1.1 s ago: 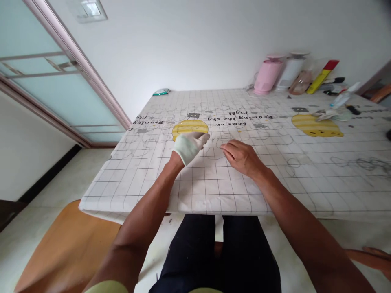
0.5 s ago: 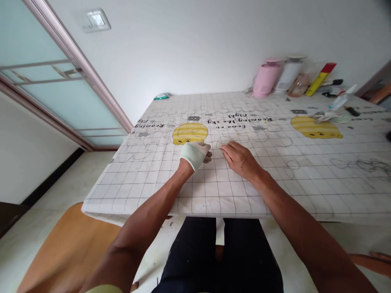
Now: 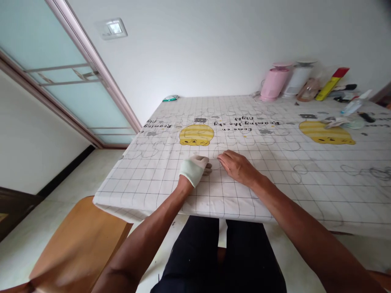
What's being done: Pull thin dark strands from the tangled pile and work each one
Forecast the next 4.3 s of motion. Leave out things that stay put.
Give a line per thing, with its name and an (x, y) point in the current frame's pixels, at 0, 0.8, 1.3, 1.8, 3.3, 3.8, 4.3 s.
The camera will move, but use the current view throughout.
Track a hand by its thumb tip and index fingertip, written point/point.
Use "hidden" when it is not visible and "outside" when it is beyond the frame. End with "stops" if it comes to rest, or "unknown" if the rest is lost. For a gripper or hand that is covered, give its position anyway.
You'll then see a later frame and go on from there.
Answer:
thin dark strand: (215, 158) (212, 164) (213, 163) (204, 164) hidden hidden hidden
left hand: (210, 160)/(210, 162) (210, 180)/(215, 178) (213, 184)/(217, 176) (171, 192)/(178, 185) (174, 196)/(179, 187) (175, 191)/(178, 187) (173, 192)/(178, 187)
right hand: (222, 160)/(219, 164) (217, 166)/(213, 169) (218, 164)/(213, 168) (207, 164)/(204, 165) (264, 200)/(257, 190) (271, 210)/(267, 194) (296, 177)/(289, 181)

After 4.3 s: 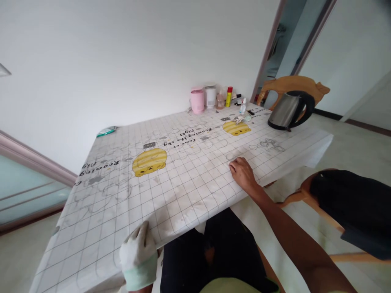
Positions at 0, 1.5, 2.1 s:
left hand: (146, 232)/(149, 223) (168, 162)/(173, 160) (168, 161)/(172, 161)
right hand: (230, 166)/(229, 170) (174, 158)/(175, 160) (177, 161)/(176, 161)

